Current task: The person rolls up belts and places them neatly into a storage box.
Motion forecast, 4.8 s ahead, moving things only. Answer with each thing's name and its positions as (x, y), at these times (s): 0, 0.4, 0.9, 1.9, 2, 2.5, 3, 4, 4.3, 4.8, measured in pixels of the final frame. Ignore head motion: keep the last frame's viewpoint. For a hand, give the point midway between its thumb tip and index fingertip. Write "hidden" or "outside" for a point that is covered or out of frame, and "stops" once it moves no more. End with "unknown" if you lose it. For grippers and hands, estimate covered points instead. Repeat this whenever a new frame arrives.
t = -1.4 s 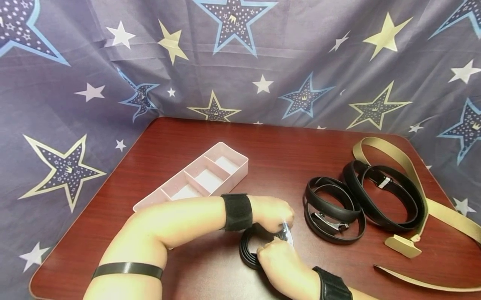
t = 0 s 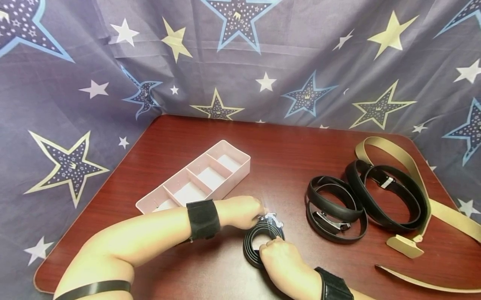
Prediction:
black belt with shiny silver buckle: (263, 242) (263, 242) (263, 241) (263, 243) (264, 243) (265, 243) (272, 237) (274, 232) (276, 226) (276, 223)
left hand: (248, 218) (247, 223) (247, 224) (252, 227) (252, 227) (254, 224) (261, 219) (269, 212) (270, 201) (274, 211)
right hand: (259, 252) (259, 250) (258, 253) (255, 265) (253, 264) (273, 214) (270, 219) (279, 224) (285, 221) (286, 220)

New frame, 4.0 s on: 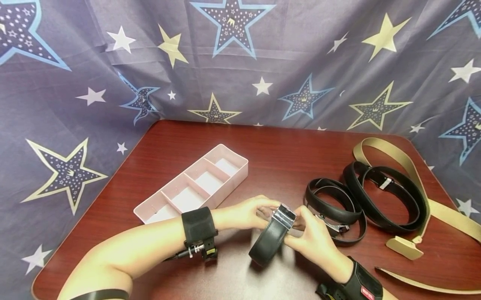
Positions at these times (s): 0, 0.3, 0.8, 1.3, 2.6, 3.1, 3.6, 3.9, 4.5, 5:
black belt with shiny silver buckle: (272, 236) (274, 230) (274, 227) (266, 224) (235, 154) (230, 154) (228, 159) (228, 161) (230, 162) (232, 164)
left hand: (267, 215) (267, 204) (271, 214) (263, 212) (227, 151) (219, 151) (218, 157) (217, 158) (218, 161) (223, 162)
right hand: (277, 228) (283, 224) (283, 223) (277, 223) (242, 172) (234, 175) (233, 179) (232, 178) (234, 180) (235, 182)

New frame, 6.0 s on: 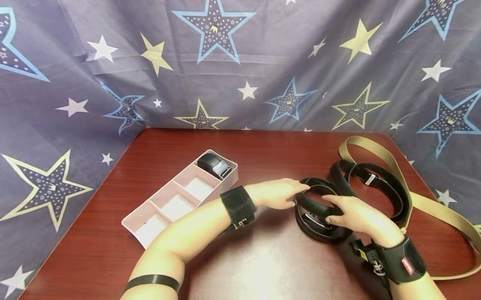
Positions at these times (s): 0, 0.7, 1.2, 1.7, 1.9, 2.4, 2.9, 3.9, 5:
dark leather belt with metal buckle: (323, 211) (313, 216) (298, 226) (287, 232) (287, 232) (287, 228) (293, 233) (287, 238) (275, 245)
left hand: (290, 195) (282, 216) (265, 227) (252, 231) (252, 230) (255, 224) (266, 232) (252, 218) (256, 222)
right hand: (312, 209) (306, 229) (288, 239) (296, 232) (297, 231) (301, 223) (310, 226) (308, 232) (291, 242)

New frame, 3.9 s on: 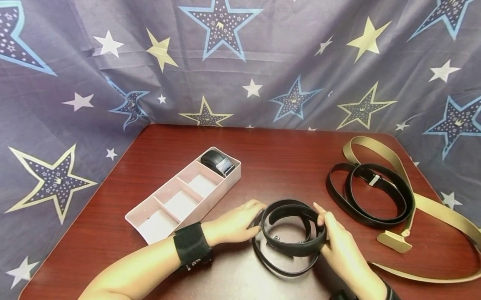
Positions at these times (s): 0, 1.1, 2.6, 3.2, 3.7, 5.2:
dark leather belt with metal buckle: (290, 237) (277, 244) (275, 244) (279, 240) stops
right hand: (311, 231) (294, 241) (291, 256) (306, 259) (302, 256) (285, 256)

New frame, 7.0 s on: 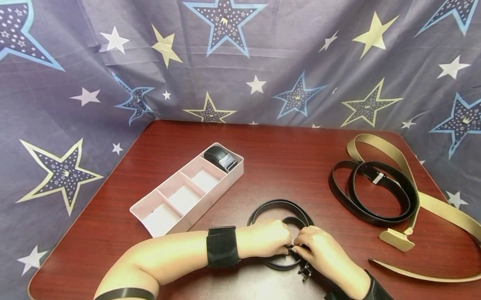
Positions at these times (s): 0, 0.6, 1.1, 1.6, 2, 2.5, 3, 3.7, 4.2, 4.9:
dark leather belt with metal buckle: (281, 235) (284, 233) (287, 230) (287, 230) (287, 229) (290, 230) (288, 230) stops
right hand: (284, 245) (305, 241) (289, 257) (303, 241) (297, 250) (287, 256) (301, 246) (289, 255) (286, 254) (294, 249)

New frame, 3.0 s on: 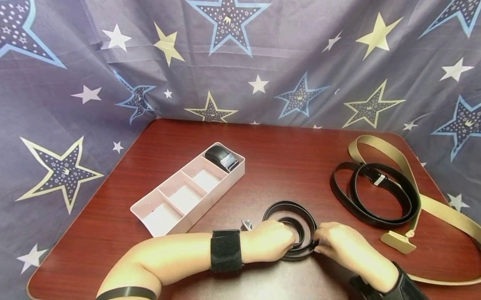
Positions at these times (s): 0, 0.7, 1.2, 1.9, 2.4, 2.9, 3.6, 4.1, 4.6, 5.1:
right hand: (303, 247) (291, 256) (287, 255) (296, 250) (290, 255) (277, 197) (256, 188) (278, 196) (287, 207) (291, 220)

